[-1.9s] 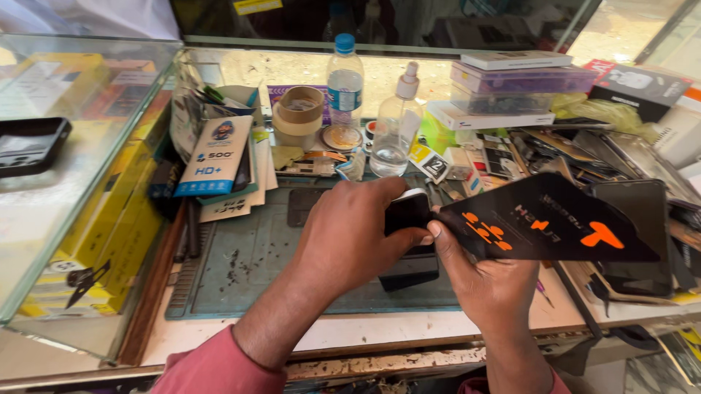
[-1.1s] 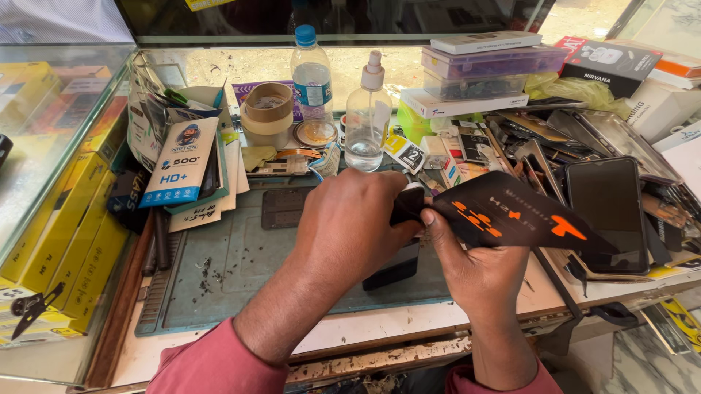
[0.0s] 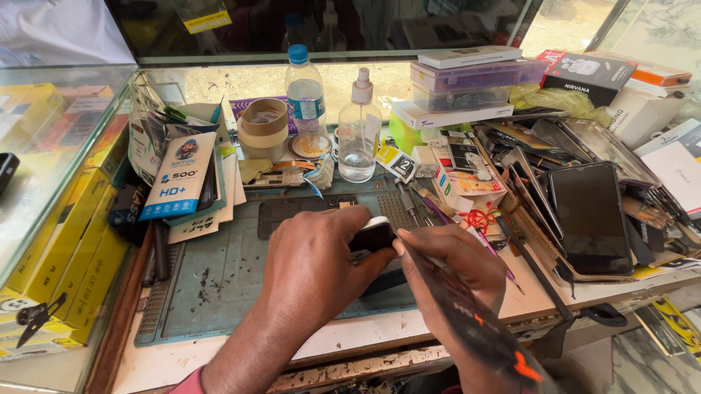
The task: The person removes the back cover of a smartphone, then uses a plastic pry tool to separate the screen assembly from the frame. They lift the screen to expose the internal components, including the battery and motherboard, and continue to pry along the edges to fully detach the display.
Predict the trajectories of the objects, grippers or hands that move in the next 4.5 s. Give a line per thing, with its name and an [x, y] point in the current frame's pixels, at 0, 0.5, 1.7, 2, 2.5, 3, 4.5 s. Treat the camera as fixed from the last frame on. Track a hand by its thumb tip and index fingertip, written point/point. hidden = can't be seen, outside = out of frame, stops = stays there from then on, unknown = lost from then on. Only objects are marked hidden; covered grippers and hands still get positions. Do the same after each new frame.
opened smartphone with silver frame: [376, 252] [373, 270] [383, 264] [390, 264] [385, 256] [386, 254] [368, 251]
black plastic sheet with orange print: [471, 320] [433, 337] [391, 339] [412, 343] [432, 328] [419, 335] [297, 293]
left hand: [392, 251]/[362, 243] [390, 266]/[366, 252] [387, 271]/[370, 253] [384, 263]/[383, 252] [410, 260]/[371, 250] [377, 248]/[376, 238] [392, 243]/[357, 236]
right hand: [405, 248]/[407, 231] [405, 290]/[411, 249] [410, 292]/[410, 241] [428, 290]/[415, 240] [422, 295]/[425, 228] [438, 271]/[416, 240] [423, 238]/[413, 198]

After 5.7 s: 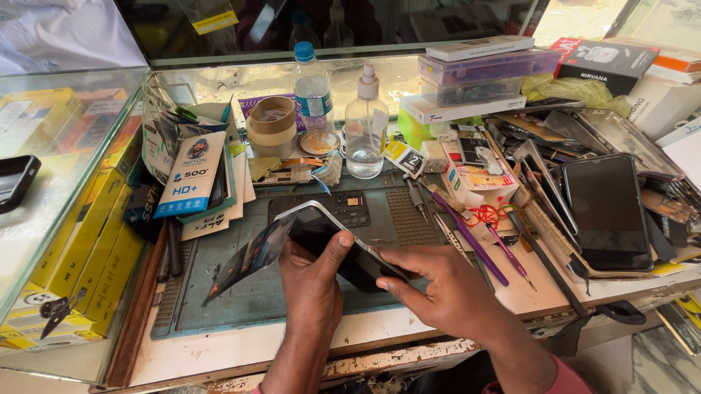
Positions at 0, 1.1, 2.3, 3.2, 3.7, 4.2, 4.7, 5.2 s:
opened smartphone with silver frame: [345, 250] [346, 270] [348, 282] [358, 278] stops
black plastic sheet with orange print: [252, 257] [446, 245] [404, 298] [393, 303] [388, 317] [386, 324] [364, 326] [361, 318]
left hand: [349, 235]/[330, 220] [394, 274]/[382, 248] [399, 276]/[395, 265] [371, 269]/[386, 254] [375, 260]/[385, 257] [355, 286]/[365, 259] [352, 284]/[359, 270] [354, 289]/[361, 269]
right hand: [380, 285]/[375, 249] [416, 271]/[422, 268] [421, 277]/[418, 246] [418, 277]/[417, 246] [412, 279]/[404, 254] [424, 278]/[405, 254] [405, 284]/[393, 258] [424, 278]/[394, 257]

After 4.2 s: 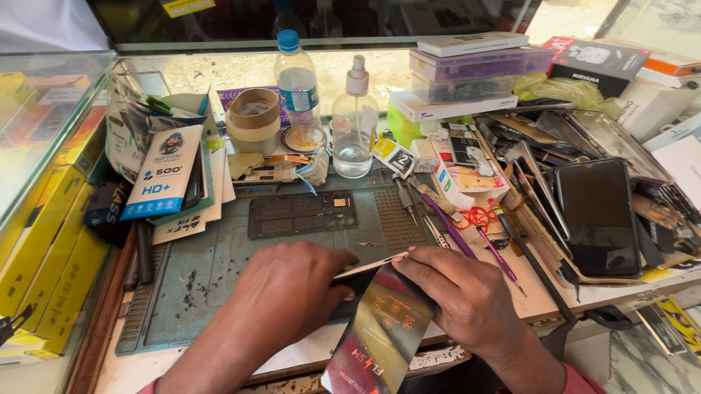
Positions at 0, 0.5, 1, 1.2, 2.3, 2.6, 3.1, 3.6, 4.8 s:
opened smartphone with silver frame: [345, 280] [342, 280] [346, 285] [344, 284] [338, 279] [335, 283] [333, 282] [331, 282] [347, 298]
black plastic sheet with orange print: [380, 334] [356, 336] [351, 327] [354, 326] [364, 321] [369, 333] [356, 334] [348, 338] [452, 207]
left hand: [346, 293]/[356, 263] [343, 291]/[351, 275] [346, 296]/[353, 274] [345, 293]/[349, 275] [344, 294]/[351, 271] [344, 294]/[352, 274] [342, 291]/[348, 276] [340, 294]/[348, 274] [345, 308]/[337, 304]
right hand: [419, 283]/[400, 259] [400, 289]/[387, 263] [420, 283]/[388, 261] [418, 292]/[397, 265] [396, 288]/[391, 258] [393, 289]/[391, 261] [385, 292]/[381, 264] [381, 292]/[370, 266] [475, 247]/[502, 199]

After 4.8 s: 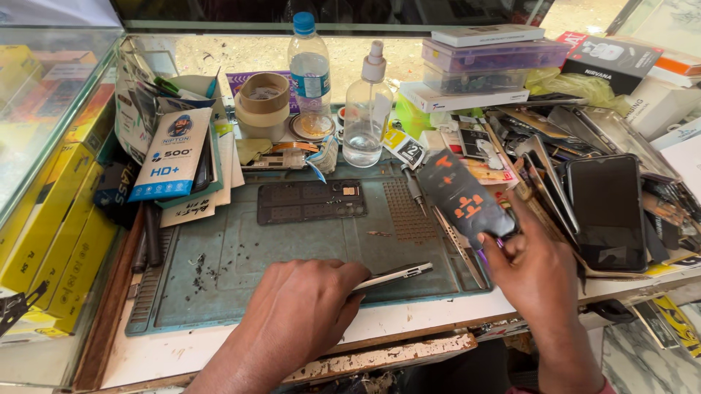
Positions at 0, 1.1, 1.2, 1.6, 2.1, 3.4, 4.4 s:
opened smartphone with silver frame: [359, 286] [347, 279] [345, 277] [337, 272] [336, 273] [340, 274] [350, 261]
left hand: [357, 295]/[349, 291] [327, 308]/[347, 275] [329, 309]/[345, 275] [329, 308]/[332, 265] [325, 312]/[326, 219] [338, 273]/[333, 234] [293, 253]/[276, 240]
right hand: [485, 239]/[514, 192] [390, 326]/[383, 226] [388, 319]/[378, 221] [384, 317]/[367, 219] [384, 316]/[367, 226] [388, 252]/[376, 235] [407, 245]/[400, 226]

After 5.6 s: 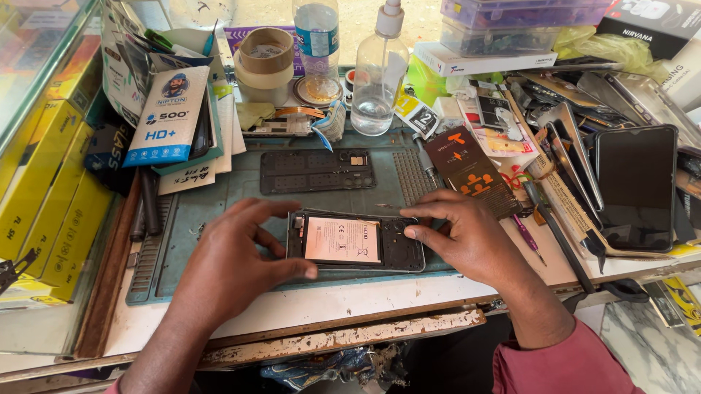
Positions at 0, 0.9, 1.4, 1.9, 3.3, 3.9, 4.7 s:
black plastic sheet with orange print: [471, 175] [471, 175] [471, 175] [471, 175] [471, 175] [471, 175] [484, 166]
left hand: [319, 272]/[297, 202] [319, 273]/[311, 259] [353, 282]/[338, 221] [396, 287]/[386, 213] [387, 284]/[383, 213] [392, 276]/[385, 214] [368, 248]/[396, 210]
right hand: [406, 230]/[402, 211] [417, 273]/[417, 251] [421, 274]/[415, 259] [421, 271]/[423, 253] [418, 280]/[400, 199] [413, 288]/[406, 192] [482, 202]/[509, 157]

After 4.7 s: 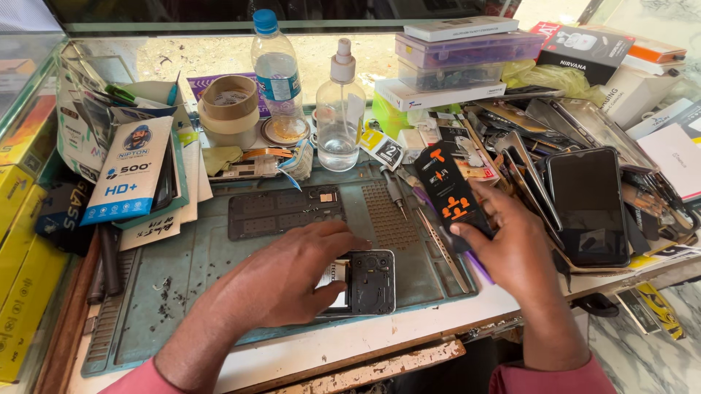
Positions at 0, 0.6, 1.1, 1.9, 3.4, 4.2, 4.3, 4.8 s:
opened smartphone with silver frame: [325, 282] [321, 282] [318, 284] [323, 289] [330, 297] stops
black plastic sheet with orange print: [451, 195] [494, 181] [432, 197] [423, 187] [371, 193] [341, 196] stops
left hand: [340, 291]/[366, 249] [334, 288]/[361, 208] [334, 293]/[358, 214] [336, 292]/[346, 227] [338, 307]/[341, 267] [337, 304]/[337, 278] stops
right hand: [453, 231]/[474, 185] [467, 225]/[467, 211] [420, 251]/[420, 233] [412, 246]/[409, 227] [393, 261]/[387, 250] [367, 269]/[362, 257] [365, 269]/[358, 256] [357, 270]/[350, 258]

